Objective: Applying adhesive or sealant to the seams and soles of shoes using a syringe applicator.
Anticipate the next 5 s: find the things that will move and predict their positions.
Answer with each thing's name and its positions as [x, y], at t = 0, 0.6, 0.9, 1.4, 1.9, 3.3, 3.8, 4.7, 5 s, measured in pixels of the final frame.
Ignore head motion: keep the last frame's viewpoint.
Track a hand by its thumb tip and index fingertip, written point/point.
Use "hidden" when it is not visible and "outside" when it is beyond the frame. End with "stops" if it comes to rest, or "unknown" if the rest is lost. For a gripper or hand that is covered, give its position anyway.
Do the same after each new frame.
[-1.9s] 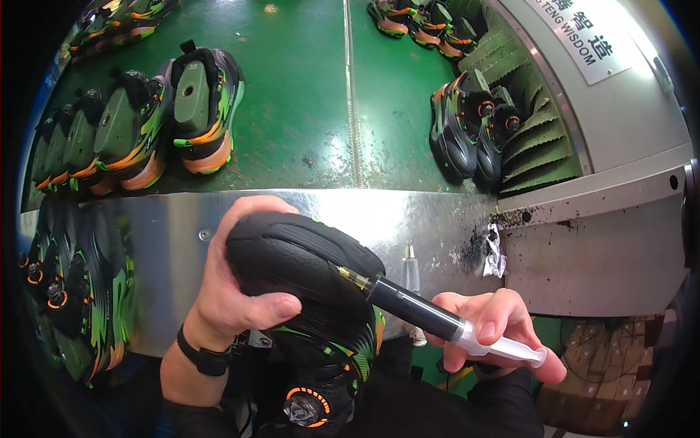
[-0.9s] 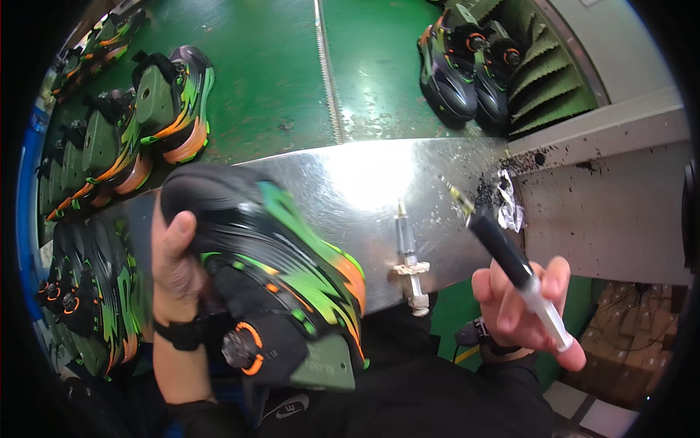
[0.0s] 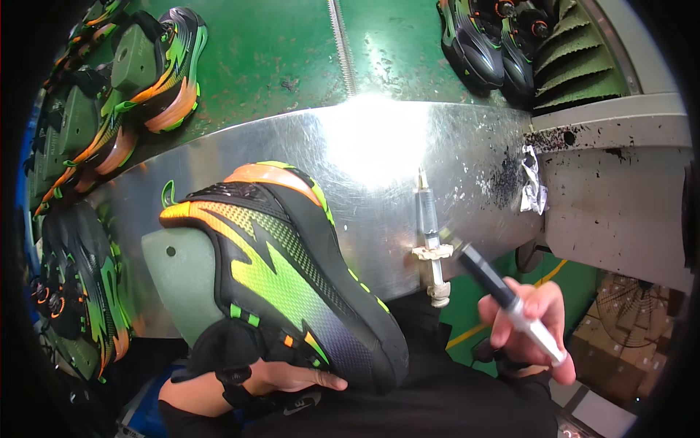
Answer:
syringe with black adhesive: [505, 298] [399, 307] [413, 329] [470, 380] [491, 393] [479, 372] [500, 204] [503, 203] [497, 207]
black, green and orange sneaker: [279, 279] [280, 289] [273, 283] [277, 269] [331, 278] [339, 261] [395, 86] [456, 28] [456, 28]
black, green and orange sneaker: [159, 71] [159, 71] [159, 71] [159, 71] [159, 71] [159, 71] [159, 71] [181, 54] [202, 186]
left hand: [338, 375]/[354, 374] [345, 383]/[349, 389] [349, 388]/[346, 396] [354, 368]/[348, 385] [376, 351]/[400, 312] [376, 315]/[415, 286] [358, 174]/[322, 112] [190, 81]/[163, 58] [226, 274]/[190, 210]
right hand: [571, 382]/[527, 315] [534, 402]/[433, 337] [547, 411]/[447, 356] outside/[500, 403] outside/[504, 423] [444, 411]/[462, 395] [456, 265]/[499, 211] [463, 270]/[494, 212] [471, 273]/[494, 212]

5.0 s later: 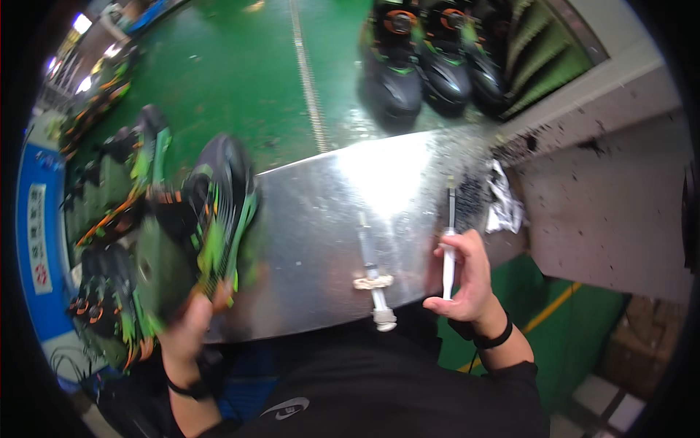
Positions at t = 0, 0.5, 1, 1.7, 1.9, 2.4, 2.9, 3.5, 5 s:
syringe with black adhesive: [450, 235] [461, 276] [314, 340] [233, 322] [246, 323] [287, 321] [294, 311] [460, 273] [293, 343]
black, green and orange sneaker: [199, 235] [256, 251] [220, 292] [201, 303] [208, 300] [215, 286] [218, 277] [231, 279] [260, 300]
left hand: [206, 298]/[187, 255] [206, 170]/[212, 166] [167, 288]/[171, 204] [187, 320]/[165, 229] [177, 306]/[167, 217] [159, 276]/[170, 204] [147, 252]/[174, 193] [227, 374]/[239, 337] [300, 390]/[302, 406]
right hand: [423, 303]/[447, 240] [451, 347]/[465, 272] outside/[334, 388] outside/[212, 361] outside/[235, 369] outside/[291, 353] [447, 431]/[312, 341] [457, 344]/[469, 269] outside/[311, 371]

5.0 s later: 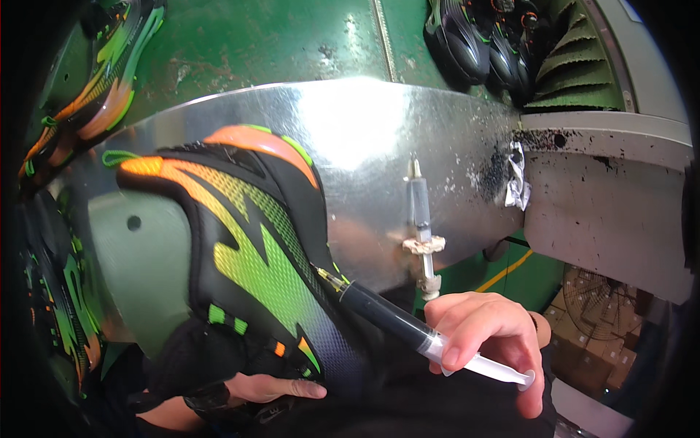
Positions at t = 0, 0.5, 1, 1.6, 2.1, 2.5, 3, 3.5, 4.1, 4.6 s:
syringe with black adhesive: [418, 334] [481, 381] [490, 384] [437, 361] [501, 266] [496, 185] stops
clear syringe with taped grip: [421, 228] [421, 228] [421, 228] [421, 228] [421, 228] [421, 228] [472, 244] [466, 267] [396, 204] [417, 239]
black, green and orange sneaker: [235, 263] [266, 256] [321, 261] [274, 265] [237, 267] [204, 237] [244, 223] [223, 226] [208, 225] [211, 221]
left hand: [304, 378]/[305, 396] [350, 369]/[371, 332] [388, 333]/[418, 293] unknown
right hand: [539, 416]/[451, 363] outside/[505, 407] outside/[487, 420] [415, 404]/[419, 383] [454, 332]/[484, 291] [438, 298]/[459, 221] [440, 332]/[455, 239] [591, 325]/[494, 263] [581, 308]/[442, 236] [575, 328]/[456, 256]

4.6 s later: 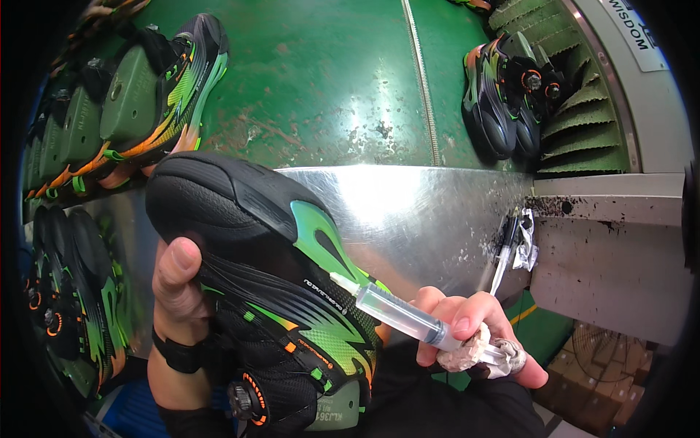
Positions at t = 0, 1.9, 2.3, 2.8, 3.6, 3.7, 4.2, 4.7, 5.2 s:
clear syringe with taped grip: [427, 328] [463, 396] [460, 398] [453, 375] [447, 346] [444, 343] [430, 344] [419, 357] [409, 367]
black, green and orange sneaker: [273, 290] [317, 376] [269, 359] [235, 325] [188, 314] [179, 313] [199, 317] stops
left hand: [186, 265]/[228, 176] outside/[131, 277] [176, 399]/[154, 286] [88, 291]/[118, 235] [112, 350]/[127, 320] [117, 361]/[130, 332] [191, 411]/[200, 381] [214, 415]/[219, 379] [227, 424]/[229, 380]
right hand: [550, 380]/[454, 331] outside/[459, 408] outside/[459, 409] [535, 412]/[454, 378] [488, 410]/[432, 366] [480, 413]/[427, 365] [460, 421]/[412, 362] [451, 434]/[400, 378] outside/[393, 391]

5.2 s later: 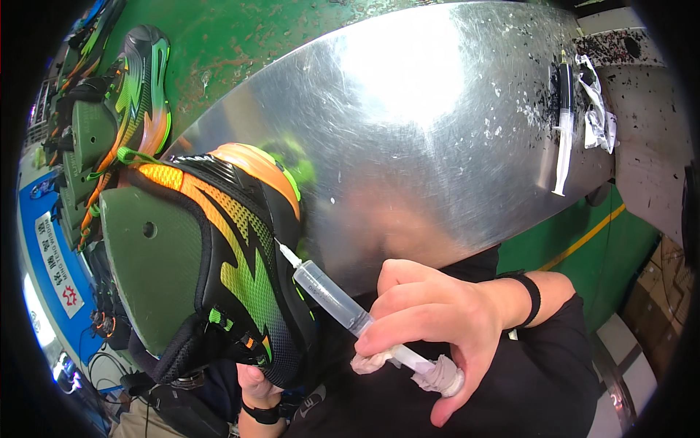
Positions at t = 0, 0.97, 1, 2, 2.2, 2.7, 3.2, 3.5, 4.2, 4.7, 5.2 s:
clear syringe with taped grip: [359, 321] [514, 171] [512, 172] [561, 201] [540, 231] [348, 342] [258, 293] [302, 318] [439, 393] [432, 429] [423, 375]
black, green and orange sneaker: [208, 263] outside stops
black, green and orange sneaker: [126, 109] [126, 109] [126, 109] [265, 187] [274, 182] [226, 248] [205, 251] [212, 255] [244, 316] [250, 335] [249, 286]
left hand: [251, 368]/[264, 323] [136, 143]/[131, 136] [136, 150]/[127, 142] [163, 144]/[158, 105] [187, 95]/[196, 77] [122, 225]/[152, 149] [119, 244]/[146, 151] [113, 243]/[142, 155] [150, 397]/[104, 264] outside/[103, 349] [121, 313]/[128, 258]
right hand: [435, 424]/[356, 349] [479, 318]/[514, 189] [477, 316]/[513, 188] [528, 308]/[559, 168] [508, 324]/[541, 191] [599, 418]/[407, 355] [569, 425]/[298, 313] [564, 434]/[358, 346] outside/[453, 373] outside/[431, 412] outside/[431, 373]

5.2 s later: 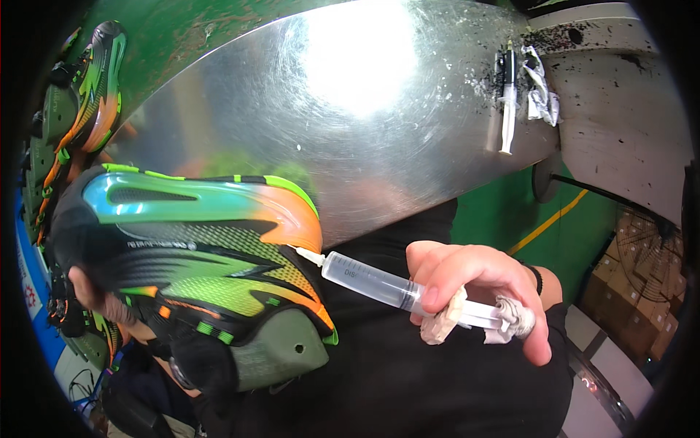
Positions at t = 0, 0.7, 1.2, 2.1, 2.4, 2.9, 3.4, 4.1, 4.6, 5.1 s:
syringe with black adhesive: [509, 96] [509, 96] [509, 96] [509, 96] [509, 96] [509, 96] [540, 156] [372, 274] [278, 218] [400, 216]
clear syringe with taped grip: [410, 297] [401, 237] [346, 235] [325, 280] [362, 275] [428, 115] stops
black, green and orange sneaker: [202, 268] [175, 281] [166, 278] [165, 263] [175, 257] [175, 192] [194, 202] [161, 214] [159, 225] [156, 190]
left hand: [72, 295]/[81, 230] [110, 299]/[124, 268] [173, 357]/[186, 329] [217, 359]/[227, 321] [187, 348]/[188, 312] [54, 184]/[66, 129] [87, 162]/[116, 108] [146, 228]/[150, 71] [157, 243]/[147, 83] [114, 202]/[148, 71]
right hand: [542, 381]/[414, 310] [504, 356]/[391, 290] [431, 367]/[337, 282] [410, 392]/[327, 318] [412, 371]/[361, 301] [485, 183]/[510, 98] [538, 240]/[533, 151] unknown

